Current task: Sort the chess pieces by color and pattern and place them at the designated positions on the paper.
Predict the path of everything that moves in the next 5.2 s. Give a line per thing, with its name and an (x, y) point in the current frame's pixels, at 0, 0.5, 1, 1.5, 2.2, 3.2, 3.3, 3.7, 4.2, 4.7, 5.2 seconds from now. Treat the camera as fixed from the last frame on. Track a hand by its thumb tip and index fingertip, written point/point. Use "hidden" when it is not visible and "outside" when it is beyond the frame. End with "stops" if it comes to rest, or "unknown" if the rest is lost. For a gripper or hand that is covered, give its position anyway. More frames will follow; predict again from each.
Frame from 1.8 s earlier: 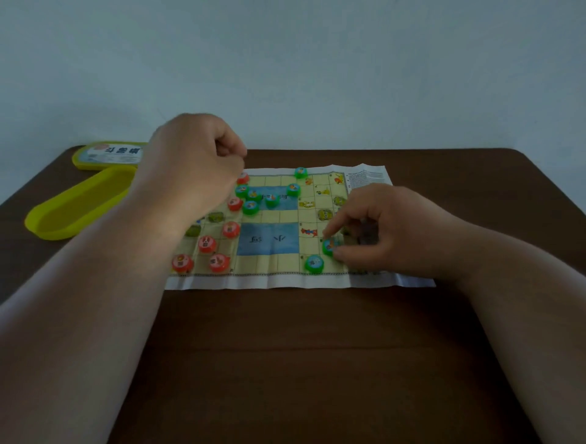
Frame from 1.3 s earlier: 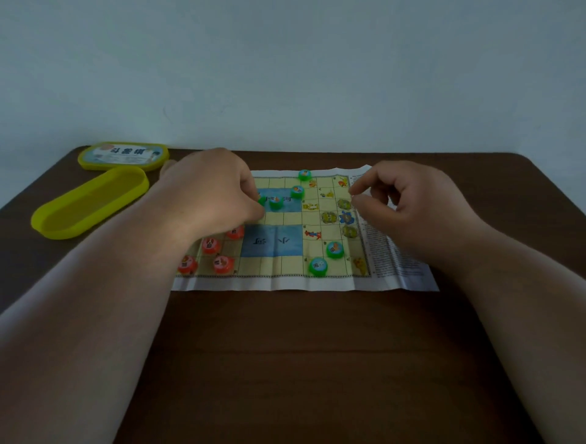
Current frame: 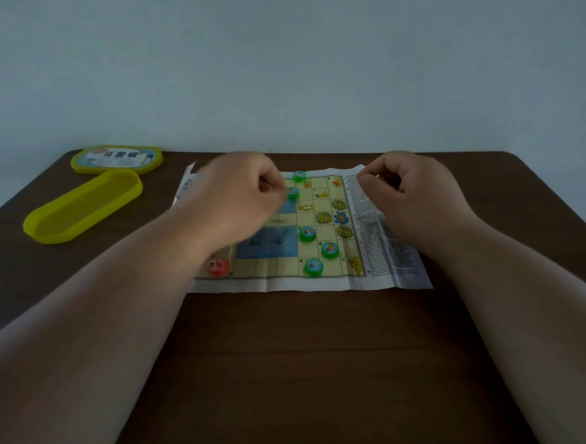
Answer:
green game piece: (292, 194) (292, 194) (290, 193) (340, 173) (360, 168) (340, 180) (339, 181) (339, 185) (338, 187) (337, 180) (337, 180)
green game piece: hidden (272, 205) hidden hidden (291, 180) (314, 186) stops
green game piece: (299, 177) (299, 177) (299, 177) (299, 177) (299, 177) (299, 177) (301, 176) (308, 165) (302, 176) stops
left hand: (290, 188)/(289, 191) (275, 201)/(271, 183) (285, 207)/(269, 192) (280, 189)/(270, 182) (299, 178)/(285, 169) (301, 176)/(307, 166) (303, 176)/(306, 167) (312, 165)/(315, 158) (302, 169)/(308, 162) (297, 179)/(304, 166) (277, 181)/(296, 175)
right hand: (364, 173)/(359, 182) (344, 141)/(335, 145) (287, 190)/(282, 177) (342, 171)/(341, 164) (360, 170)/(359, 158) (346, 177)/(340, 170) (346, 178)/(340, 173) (354, 178)/(343, 166) (352, 182)/(336, 178) (355, 184)/(337, 164) (358, 176)/(345, 161)

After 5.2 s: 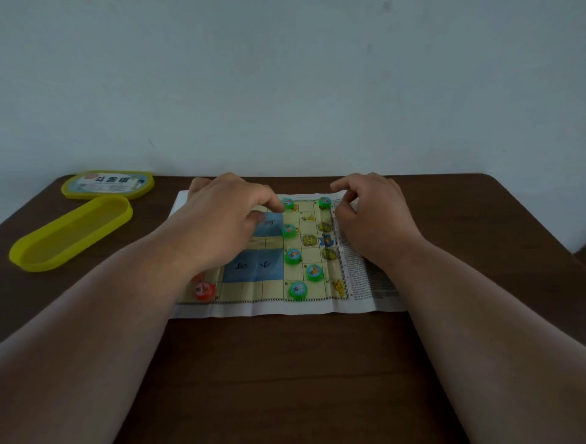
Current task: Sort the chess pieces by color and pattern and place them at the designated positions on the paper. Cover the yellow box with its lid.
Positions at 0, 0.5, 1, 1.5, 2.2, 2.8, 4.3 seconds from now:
green game piece: (241, 219) (241, 219) (241, 219) (237, 216) (344, 289) stops
left hand: (266, 206)/(285, 200) (277, 222)/(300, 216) (223, 190)/(225, 196) (260, 218)/(252, 211) (350, 295)/(354, 265) (231, 202)/(227, 207) (198, 210)/(179, 191)
right hand: (345, 199)/(332, 185) (345, 201)/(331, 190) (340, 198)/(329, 184) (339, 187)/(333, 177) (357, 172)/(348, 179) (337, 185)/(336, 199) (353, 182)/(350, 193)

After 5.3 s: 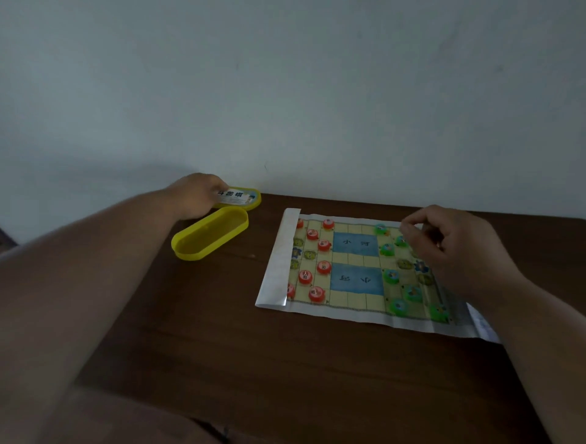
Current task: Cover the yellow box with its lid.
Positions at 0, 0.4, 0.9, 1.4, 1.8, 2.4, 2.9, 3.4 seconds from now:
yellow lid with label: (232, 197) (229, 196) (203, 186) (221, 226) (238, 199) stops
yellow oval box: (211, 233) (211, 233) (211, 233) (224, 235) (241, 209) (235, 209) stops
left hand: (215, 196)/(224, 188) (220, 208)/(218, 196) (206, 198)/(189, 185) (221, 245)/(212, 221) (225, 209)/(231, 196) (292, 254)/(302, 250) (264, 250)/(261, 247) (259, 251)/(258, 233)
right hand: (405, 227)/(403, 230) (393, 224)/(389, 222) (301, 214)/(296, 223) (312, 222)/(308, 227) (353, 201)/(342, 218) (385, 192)/(363, 206) (389, 193)/(363, 206) (379, 195)/(356, 210)

